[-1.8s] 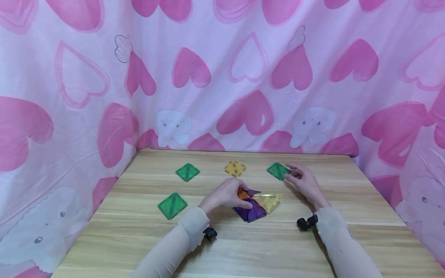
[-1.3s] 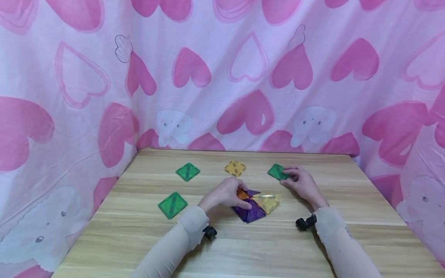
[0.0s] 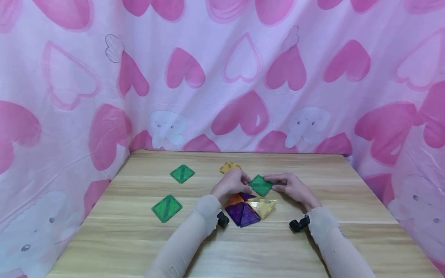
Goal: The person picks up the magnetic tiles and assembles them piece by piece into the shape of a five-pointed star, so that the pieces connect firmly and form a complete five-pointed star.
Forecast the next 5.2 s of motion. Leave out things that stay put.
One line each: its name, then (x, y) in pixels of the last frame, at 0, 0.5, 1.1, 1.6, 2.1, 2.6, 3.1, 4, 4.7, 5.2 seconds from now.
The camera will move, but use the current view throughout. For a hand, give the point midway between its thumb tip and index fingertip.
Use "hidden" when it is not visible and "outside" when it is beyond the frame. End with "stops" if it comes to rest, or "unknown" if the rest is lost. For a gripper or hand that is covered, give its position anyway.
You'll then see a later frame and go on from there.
purple, orange and yellow magnetic tile assembly: (246, 209) (246, 209) (246, 209) (246, 209) (246, 209) (246, 209) (246, 209) (248, 205) (248, 200) (248, 201)
left hand: (252, 188) (250, 189) (250, 189) (250, 184) (252, 181) (253, 181) (243, 189) (242, 204) (243, 197) (243, 197)

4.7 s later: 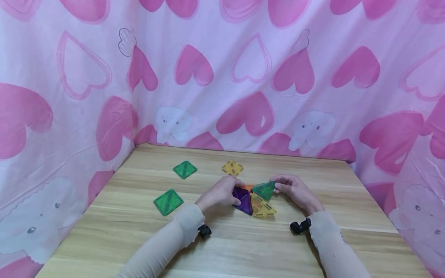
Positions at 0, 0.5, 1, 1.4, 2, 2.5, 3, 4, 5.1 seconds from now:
yellow magnetic tile piece: (233, 168) (233, 168) (233, 168) (233, 168) (234, 168) (238, 169) (247, 172) (256, 176) (257, 176)
left hand: (244, 196) (244, 197) (246, 199) (240, 182) (231, 174) (235, 171) (240, 175) (247, 179) (249, 173)
right hand: (275, 184) (274, 186) (273, 184) (273, 185) (276, 175) (277, 172) (273, 173) (265, 177) (266, 175)

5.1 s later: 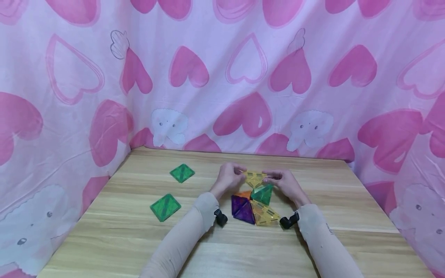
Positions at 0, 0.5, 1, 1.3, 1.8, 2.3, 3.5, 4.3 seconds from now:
green magnetic tile piece: (263, 195) (263, 195) (263, 195) (263, 195) (263, 195) (263, 195) (256, 184) (256, 183)
yellow magnetic tile piece: (254, 179) (252, 178) (250, 177) (250, 177) (250, 178) (251, 178) (235, 186) (238, 185)
left hand: (247, 175) (245, 172) (242, 172) (243, 174) (244, 174) (244, 174) (228, 178) (233, 178)
right hand: (265, 177) (275, 174) (284, 187) (284, 197) (278, 214) (273, 216) (277, 203) (277, 202)

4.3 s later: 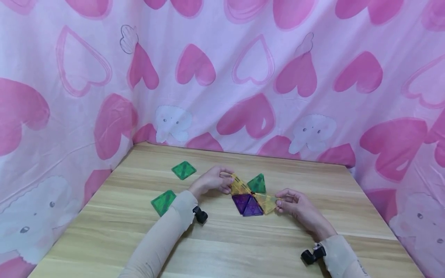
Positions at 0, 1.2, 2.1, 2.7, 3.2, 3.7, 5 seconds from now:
green magnetic tile piece: (184, 170) (184, 170) (185, 169) (191, 175) (200, 185) (203, 189) (203, 198)
left hand: (235, 178) (227, 166) (181, 174) (184, 176) (193, 183) (198, 187) (193, 199)
right hand: (278, 203) (279, 202) (280, 200) (286, 189) (282, 174) (250, 167) (212, 204)

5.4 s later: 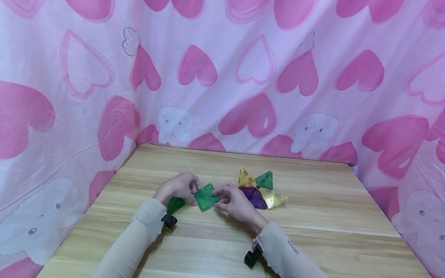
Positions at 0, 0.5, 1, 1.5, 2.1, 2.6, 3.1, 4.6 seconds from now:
purple, orange and yellow magnetic tile assembly: (258, 197) (258, 197) (258, 197) (258, 197) (258, 197) (258, 197) (258, 197) (237, 199)
green magnetic tile piece: (265, 181) (265, 181) (265, 181) (265, 181) (265, 181) (265, 181) (265, 181) (254, 189)
green magnetic tile piece: (207, 198) (208, 195) (211, 189) (214, 183) (216, 183) (218, 187) (218, 189) (224, 187)
left hand: (197, 199) (199, 195) (203, 182) (205, 176) (206, 178) (208, 181) (208, 183) (214, 180)
right hand: (213, 201) (216, 196) (220, 191) (225, 184) (244, 167) (283, 168) (274, 179) (261, 188)

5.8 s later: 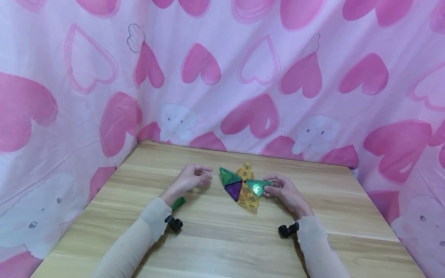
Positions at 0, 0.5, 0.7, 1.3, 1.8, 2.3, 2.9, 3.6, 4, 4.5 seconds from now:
green magnetic tile piece: (177, 203) (177, 203) (177, 203) (173, 200) (177, 198) (190, 195) (203, 194) (204, 199) stops
left hand: (211, 174) (192, 171) (180, 176) (170, 202) (172, 204) (184, 197) (192, 198) (193, 200) (196, 202) (197, 203)
right hand: (265, 186) (265, 186) (265, 185) (267, 184) (274, 180) (275, 178) (276, 173) (216, 186) (210, 200) (210, 202)

